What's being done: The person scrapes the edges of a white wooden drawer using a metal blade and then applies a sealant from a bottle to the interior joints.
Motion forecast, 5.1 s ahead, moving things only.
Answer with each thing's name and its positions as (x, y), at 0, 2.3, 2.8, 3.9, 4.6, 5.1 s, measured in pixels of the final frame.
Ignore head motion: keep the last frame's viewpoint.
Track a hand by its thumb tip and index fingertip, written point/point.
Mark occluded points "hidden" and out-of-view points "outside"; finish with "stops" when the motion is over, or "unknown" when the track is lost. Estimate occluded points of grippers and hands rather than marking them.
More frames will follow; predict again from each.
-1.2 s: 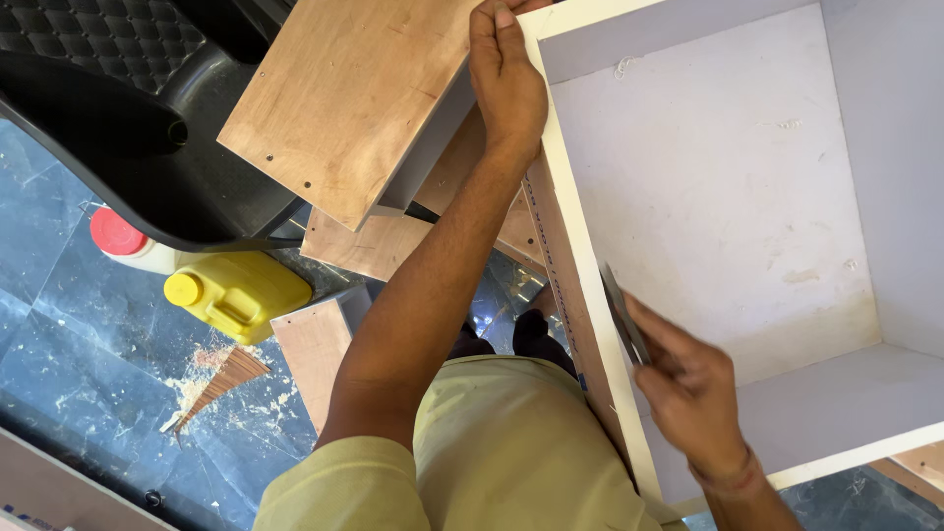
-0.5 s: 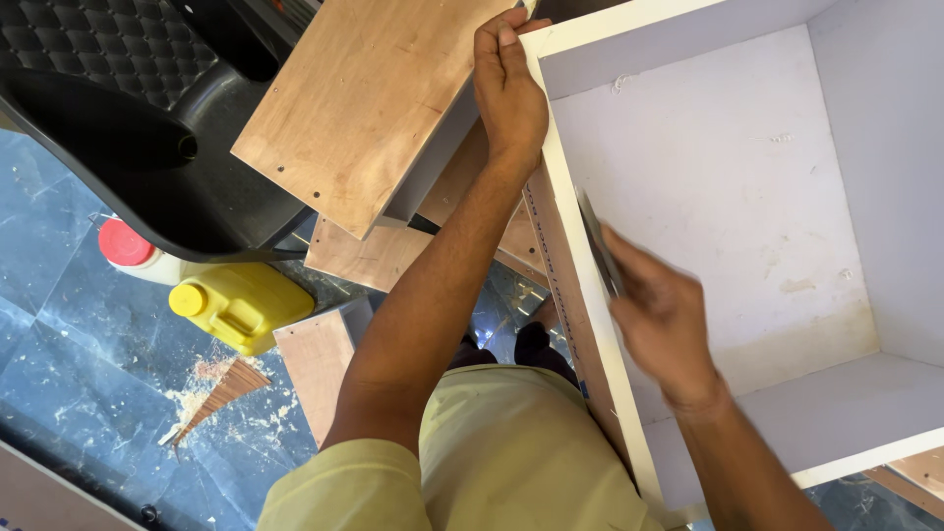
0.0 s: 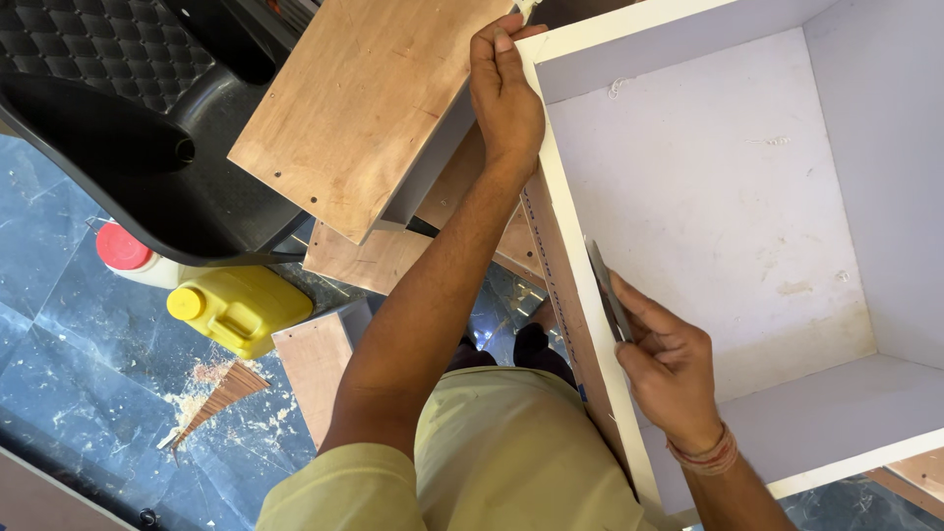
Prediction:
white wooden drawer: (742, 232) (778, 300) (837, 372) (792, 299) (780, 276) (776, 274)
slotted metal blade: (609, 295) outside outside (567, 152) (565, 169) (569, 190)
left hand: (501, 40)/(522, 24) (551, 306)/(568, 295) outside/(778, 507) (610, 373)/(573, 323) (596, 356)/(569, 309) (593, 352)/(570, 308)
right hand: (618, 340)/(608, 272) outside outside/(765, 468) (576, 78)/(564, 48) (563, 103)/(556, 60) (562, 149)/(556, 109)

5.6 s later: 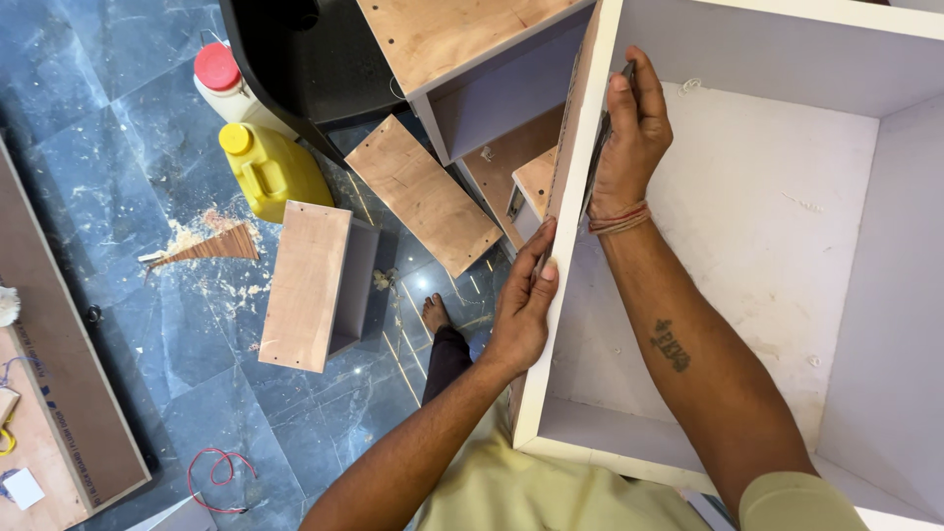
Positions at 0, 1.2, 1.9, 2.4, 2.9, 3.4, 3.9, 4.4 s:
white wooden drawer: (755, 258) (757, 268) (750, 272) (742, 281) (735, 287) (731, 299) stops
slotted metal blade: (605, 133) (608, 148) (597, 170) (577, 198) (579, 183) (559, 244) (581, 206) (577, 225)
left hand: (554, 265)/(553, 223) (552, 269)/(554, 226) (539, 266)/(545, 223) (529, 268)/(536, 225) (526, 269)/(533, 226) (525, 270)/(532, 227) (530, 268)/(537, 226) (529, 264)/(538, 223)
right hand: (622, 71)/(640, 41) (633, 89)/(645, 62) (615, 116)/(627, 88) (588, 147)/(602, 116) (590, 132)/(604, 101) (570, 202)/(584, 169) (600, 149)/(614, 117) (593, 170)/(607, 140)

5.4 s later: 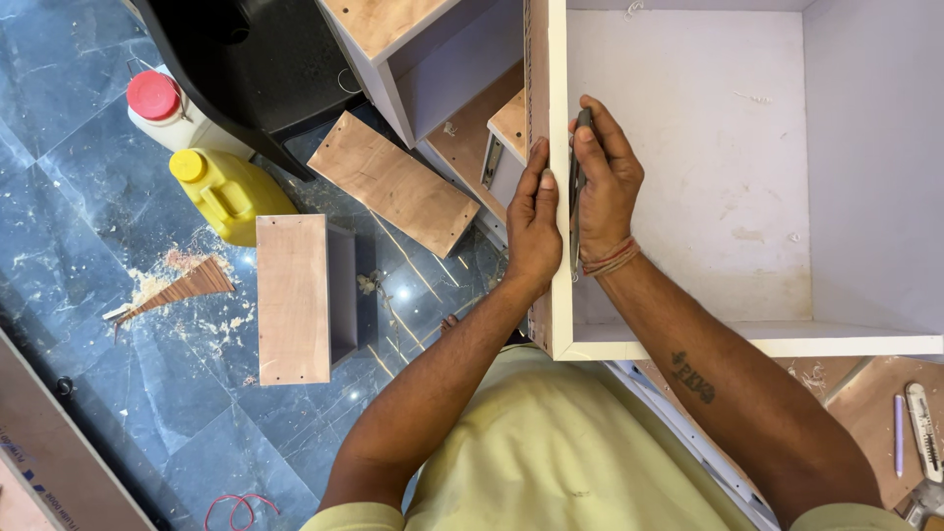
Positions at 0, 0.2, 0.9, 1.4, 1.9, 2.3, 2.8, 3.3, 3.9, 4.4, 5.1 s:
slotted metal blade: (577, 189) (578, 196) (582, 194) (584, 194) (577, 195) (579, 181) (595, 198) (580, 202) stops
left hand: (547, 174)/(545, 138) (549, 178)/(547, 142) (553, 174)/(551, 140) (551, 174)/(548, 139) (553, 173)/(550, 140) (556, 177)/(553, 142) (560, 190)/(552, 155) (579, 217)/(546, 165) (595, 284)/(537, 175) (596, 289)/(542, 172) (597, 294)/(548, 179)
right hand: (584, 133)/(587, 104) (585, 138)/(588, 109) (586, 143)/(590, 112) (591, 138)/(594, 107) (580, 146)/(580, 118) (579, 167)/(577, 141) (607, 134)/(604, 113) (584, 151)/(585, 125) (590, 148)/(583, 132) (591, 154)/(589, 136) (593, 154)/(591, 138)

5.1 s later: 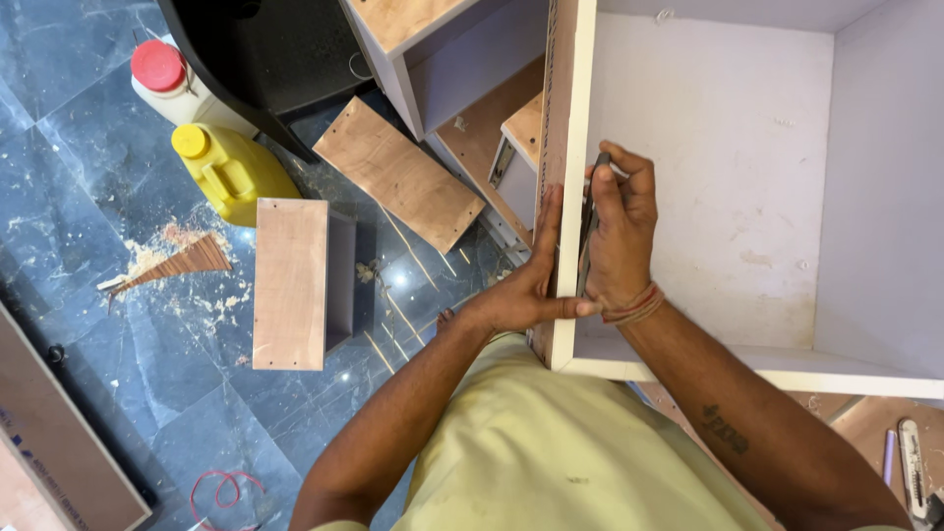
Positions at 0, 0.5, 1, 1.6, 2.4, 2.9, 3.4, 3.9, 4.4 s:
white wooden drawer: (749, 177) (749, 172) (747, 174) (749, 174) (744, 169) (738, 170) (740, 163) stops
right hand: (601, 169)/(601, 151) (608, 163)/(603, 145) (596, 170)/(593, 152) (592, 182)/(587, 167) (595, 180)/(592, 164) (603, 174)/(600, 158) (589, 185)/(586, 173) (597, 176)/(592, 158) (599, 183)/(595, 167)

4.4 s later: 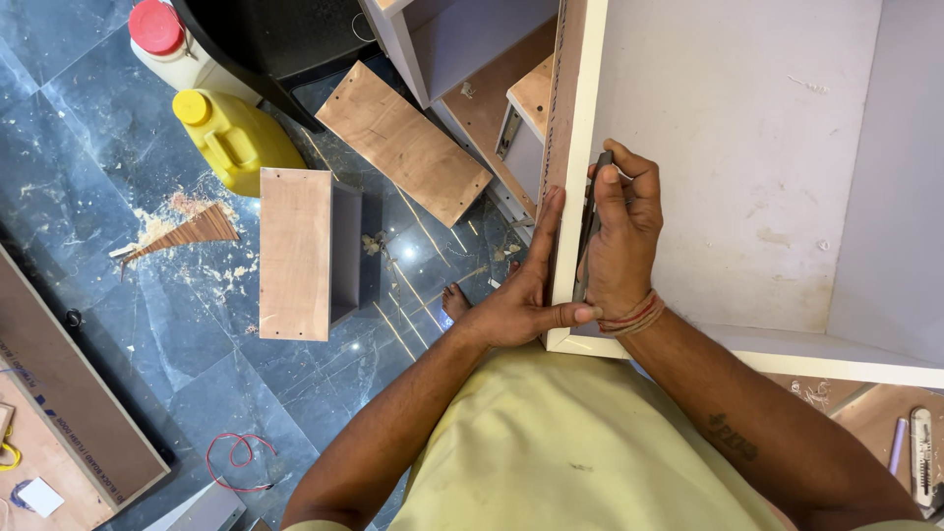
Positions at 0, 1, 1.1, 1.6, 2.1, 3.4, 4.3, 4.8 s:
white wooden drawer: (761, 150) (763, 154) (758, 154) (766, 157) (764, 154) (786, 168) (787, 169) (784, 159)
slotted metal blade: (588, 224) (593, 227) (588, 228) (588, 230) (588, 225) (748, 279) (762, 286) (669, 329)
left hand: (594, 317)/(555, 191) (592, 322)/(557, 192) (593, 320)/(552, 190) (595, 321)/(559, 195) (593, 323)/(557, 195) (597, 319)/(597, 309) (584, 322)/(567, 241) (578, 316)/(561, 243)
right hand: (610, 171)/(606, 153) (613, 172)/(609, 154) (612, 172)/(610, 153) (599, 179)/(594, 163) (605, 174)/(601, 157) (850, 232)/(824, 201) (863, 234)/(848, 205) (593, 346)/(597, 316)

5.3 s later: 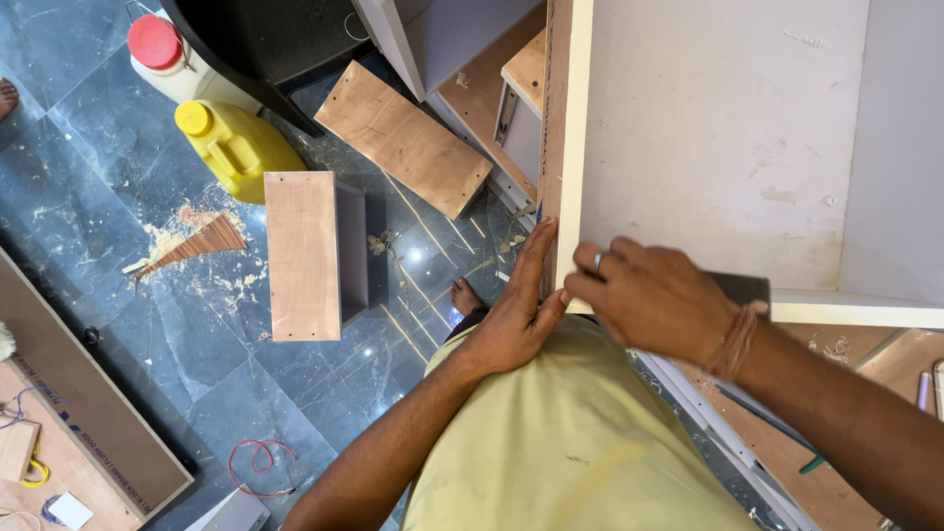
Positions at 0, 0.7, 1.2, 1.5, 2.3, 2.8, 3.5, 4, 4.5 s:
white wooden drawer: (764, 127) (764, 130) (773, 129) (785, 130) (813, 108) (813, 108) (805, 102) (776, 104) (760, 89)
slotted metal blade: (723, 291) (877, 342) (846, 457) (829, 437) (733, 303) (722, 268) (701, 216) (612, 226) (597, 203)
left hand: (568, 292)/(548, 224) (572, 287)/(540, 207) (587, 230)/(543, 163) (592, 326)/(550, 232) (670, 346)/(663, 336) (685, 241)/(663, 258) (575, 114)/(553, 61) (580, 40)/outside (575, 32)/outside
right hand: (596, 301)/(576, 289) (813, 325)/(832, 323) (850, 392)/(870, 402) (924, 421)/(902, 425) (805, 290)/(808, 216) (705, 272)/(708, 232) (723, 256)/(714, 150) (615, 276)/(614, 190) (596, 266)/(603, 192)

